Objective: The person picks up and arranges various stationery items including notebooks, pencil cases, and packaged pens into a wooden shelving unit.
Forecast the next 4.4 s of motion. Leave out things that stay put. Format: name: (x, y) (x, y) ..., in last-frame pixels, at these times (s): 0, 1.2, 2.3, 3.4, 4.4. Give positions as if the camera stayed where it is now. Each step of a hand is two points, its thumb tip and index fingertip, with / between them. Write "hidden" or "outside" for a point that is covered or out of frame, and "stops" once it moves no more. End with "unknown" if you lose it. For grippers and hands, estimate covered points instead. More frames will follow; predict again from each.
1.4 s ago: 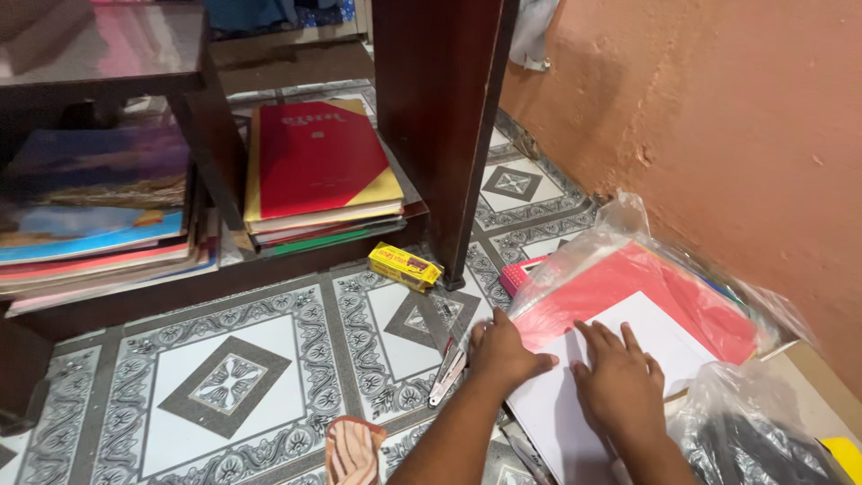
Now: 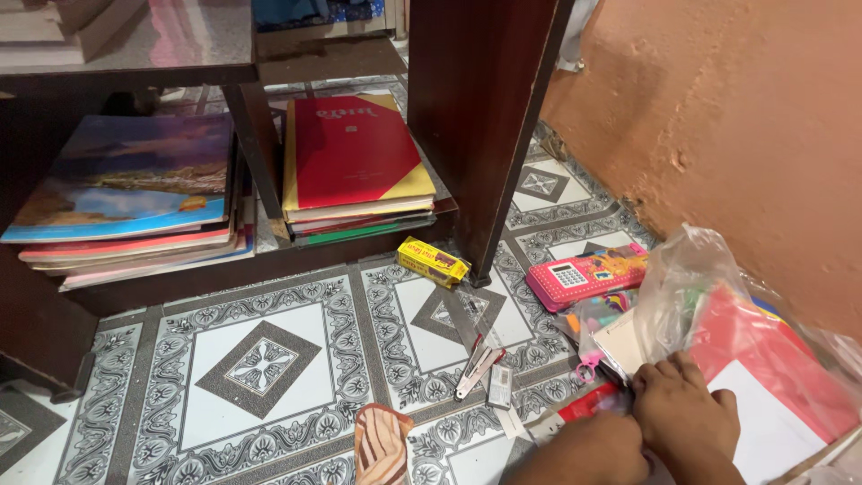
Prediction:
plastic bag of coloured paper with white sheet: (748, 357) (714, 388) stops
clear pencil pouch with pink zip: (595, 327) (600, 320) (471, 313) (321, 389) (313, 360)
left hand: (641, 468)/(627, 456) (603, 359)/(598, 320) (422, 262)/(399, 230) (301, 422)/(314, 407) (278, 425)/(287, 382)
right hand: (644, 392)/(643, 383) (614, 380)/(624, 333) (477, 275)/(486, 269) (345, 378)/(335, 374) (303, 402)/(317, 382)

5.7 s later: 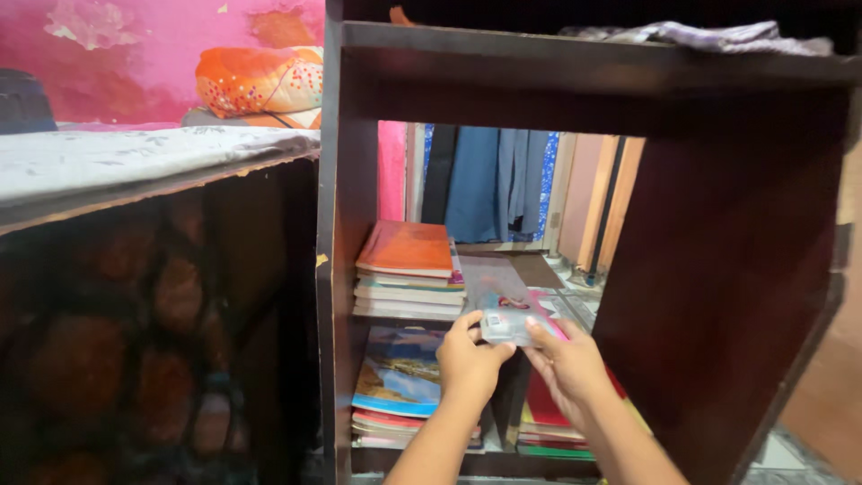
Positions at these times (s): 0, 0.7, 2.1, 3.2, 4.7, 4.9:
clear pencil pouch with pink zip: (502, 299) (490, 274) stops
left hand: (511, 348)/(488, 316) (490, 319)/(496, 292) outside outside outside outside
right hand: (536, 323)/(538, 314) (515, 315)/(511, 284) outside outside outside/(577, 479) outside

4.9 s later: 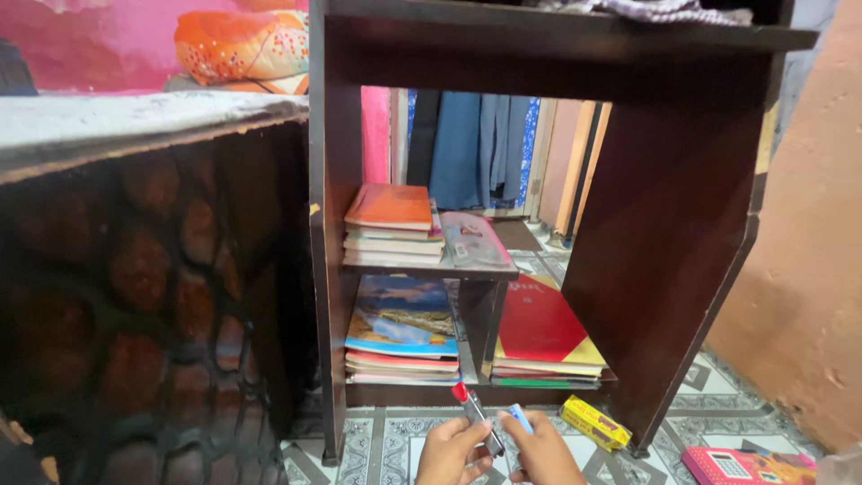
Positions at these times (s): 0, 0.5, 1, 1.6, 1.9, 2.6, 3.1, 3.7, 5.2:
metal stapler with red tip: (478, 419) (472, 339) (487, 267) (485, 247) (503, 262) (486, 246) (479, 256) (477, 249) (477, 249)
small blue and white staple box: (519, 419) (514, 345) (502, 274) (522, 255) (538, 251) (489, 264) (482, 271) hidden (475, 256)
left hand: (482, 427)/(486, 427) (480, 354)/(465, 359) (468, 284)/(471, 264) (467, 272)/(469, 251) (485, 266)/(492, 245) (469, 251)/(477, 239) (460, 270)/(471, 266) (474, 275)/(477, 265) outside
right hand: (507, 419)/(512, 425) (490, 350)/(496, 350) (502, 277)/(499, 271) (513, 251)/(520, 254) (531, 243)/(549, 248) (513, 273)/(494, 245) (495, 267)/(487, 256) (502, 278)/(489, 259) outside

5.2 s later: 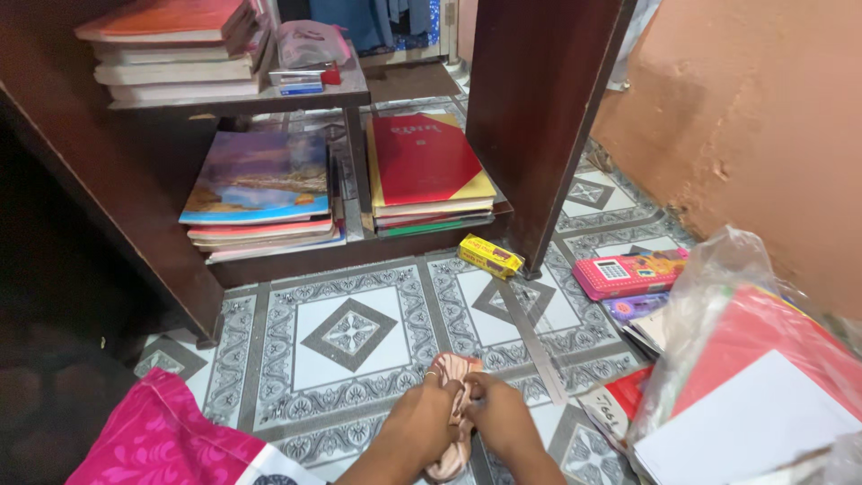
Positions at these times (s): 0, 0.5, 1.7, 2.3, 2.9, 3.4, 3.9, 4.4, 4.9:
peach striped cloth: (454, 411) (494, 325) (480, 341) stops
steel ruler: (535, 344) (526, 323) (527, 308) (368, 292) (332, 224) (340, 232) (350, 226) (349, 221) (346, 202)
left hand: (459, 438)/(453, 391) (499, 351)/(491, 315) (462, 364)/(458, 328) (387, 319)/(391, 315) (338, 265)/(345, 281) (350, 273)/(360, 270) (359, 274)/(359, 266) (340, 272)/(345, 262) (342, 263)/(348, 251)
right hand: (468, 409)/(471, 378) (536, 365)/(572, 348) (516, 339)/(513, 351) (377, 365)/(395, 331) (348, 272)/(365, 266) (356, 276)/(353, 274) (371, 279)/(374, 274) (371, 273)/(379, 267) (363, 247)/(372, 243)

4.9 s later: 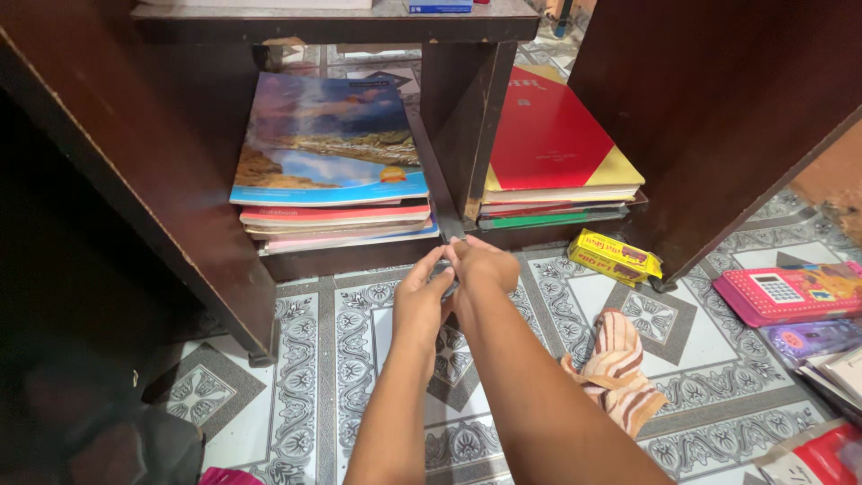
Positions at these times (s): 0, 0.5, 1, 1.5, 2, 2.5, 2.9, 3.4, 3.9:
yellow cardboard box: (614, 257) (614, 257) (614, 257) (614, 257) (614, 257) (607, 278) (724, 345) outside outside
left hand: (447, 272)/(447, 253) (444, 275)/(435, 254) (450, 282)/(441, 263) (539, 367)/(526, 322) (657, 358)/(651, 303) (619, 321)/(630, 289) (754, 351)/(767, 337) (851, 386)/outside (841, 392)/(809, 359)
right hand: (457, 243)/(465, 238) (457, 240)/(460, 235) (460, 231)/(459, 250) (552, 330)/(560, 325) (707, 352)/(711, 335) (718, 346)/(717, 327) (758, 327)/(716, 321) outside (852, 365)/(855, 325)

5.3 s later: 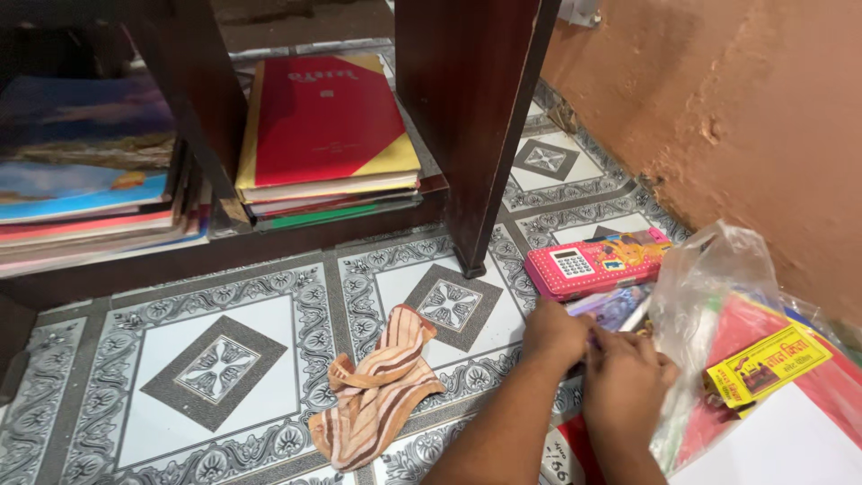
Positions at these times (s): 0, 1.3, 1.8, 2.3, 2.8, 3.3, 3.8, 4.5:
purple packaged pen: (609, 309) (460, 326) (378, 335) (164, 331) (67, 380) (14, 342) (70, 324) (66, 283)
black and white FOGG box: hidden (539, 390) (409, 417) (308, 451) (51, 371) (94, 361) (277, 324) hidden
left hand: (591, 319)/(549, 311) (435, 366)/(425, 340) (376, 365)/(382, 361) (179, 397)/(153, 347) (68, 405)/(140, 412) (54, 409)/(116, 400) (77, 388)/(28, 349) (74, 314)/(119, 296)
right hand: (588, 344)/(595, 329) (484, 445)/(479, 368) (401, 432)/(406, 379) (320, 467)/(327, 384) (191, 439)/(82, 360) (171, 399)/(244, 333) (312, 353)/(342, 332) outside/(83, 318)

